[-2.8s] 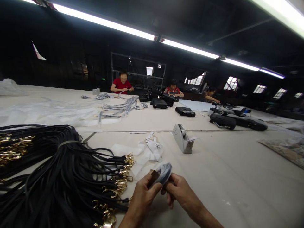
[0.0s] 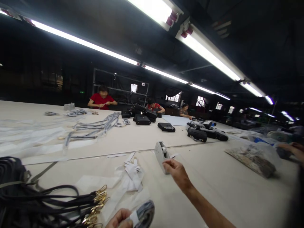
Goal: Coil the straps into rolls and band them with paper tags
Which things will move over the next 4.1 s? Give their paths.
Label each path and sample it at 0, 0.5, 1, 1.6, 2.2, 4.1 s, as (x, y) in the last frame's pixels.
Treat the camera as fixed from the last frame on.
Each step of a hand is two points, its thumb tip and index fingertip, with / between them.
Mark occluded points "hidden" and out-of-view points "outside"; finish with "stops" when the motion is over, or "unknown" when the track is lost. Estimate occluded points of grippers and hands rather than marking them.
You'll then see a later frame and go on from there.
black strap in translucent sleeve: hidden hidden hidden (131, 199) (137, 212) hidden
right hand: (160, 172)/(159, 172) (169, 153)/(169, 155) (173, 166)/(174, 169) (128, 209)/(133, 220) (132, 203)/(140, 219) (92, 204)/(88, 200)

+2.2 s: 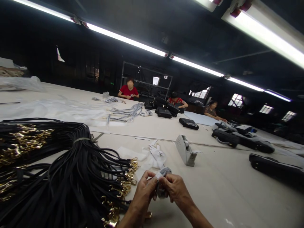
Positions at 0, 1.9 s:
right hand: (159, 174)/(164, 188) (126, 167)/(124, 163)

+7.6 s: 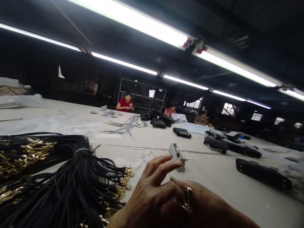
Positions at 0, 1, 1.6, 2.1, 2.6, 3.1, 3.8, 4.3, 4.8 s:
black strap in translucent sleeve: (186, 198) (177, 175) (179, 174) (179, 156) (182, 193) (176, 140) (173, 163) (176, 178) (175, 167)

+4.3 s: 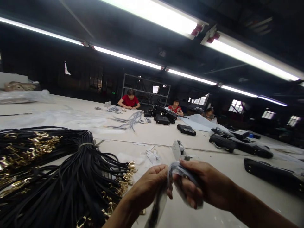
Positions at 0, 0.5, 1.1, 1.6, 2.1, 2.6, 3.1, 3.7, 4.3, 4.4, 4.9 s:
black strap in translucent sleeve: (181, 179) (180, 167) (173, 158) (174, 172) (173, 206) (186, 195) (189, 200) (188, 192) (187, 194) (186, 195) (182, 194)
left hand: (168, 166)/(171, 179) (169, 158)/(174, 167) (173, 174)/(177, 185) (158, 187)/(160, 201) (154, 205)/(155, 205) (142, 171)/(151, 178) (162, 190)/(163, 199) (176, 197)/(172, 203) (185, 202)/(181, 201) (183, 202)/(177, 199) (187, 207)/(186, 207)
right hand: (179, 159)/(176, 181) (185, 149)/(177, 160) (171, 167)/(172, 171) (173, 182)/(176, 187) (172, 206)/(180, 225) (184, 174)/(182, 201) (186, 179)/(186, 208) (193, 168)/(190, 185) (187, 170)/(191, 198) (186, 171)/(189, 197) (183, 169)/(177, 188)

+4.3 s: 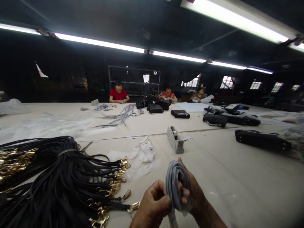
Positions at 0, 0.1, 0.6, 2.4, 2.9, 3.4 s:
left hand: (173, 198)/(171, 195) (171, 198)/(167, 192) (175, 203)/(177, 199) unknown
right hand: (177, 159)/(182, 188) (176, 159)/(180, 187) (174, 158)/(168, 178) (123, 145)/(123, 144) (134, 140)/(136, 139) (153, 138)/(153, 139)

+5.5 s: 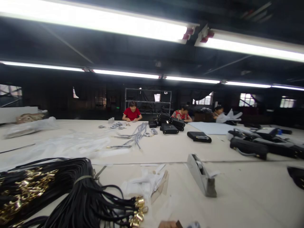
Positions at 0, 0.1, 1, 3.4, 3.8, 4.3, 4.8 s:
black strap in translucent sleeve: hidden outside outside (177, 215) (174, 209) (172, 207) (178, 220)
white and brown paper tag: hidden (179, 225) outside (167, 208) (169, 208) (169, 210) (172, 213)

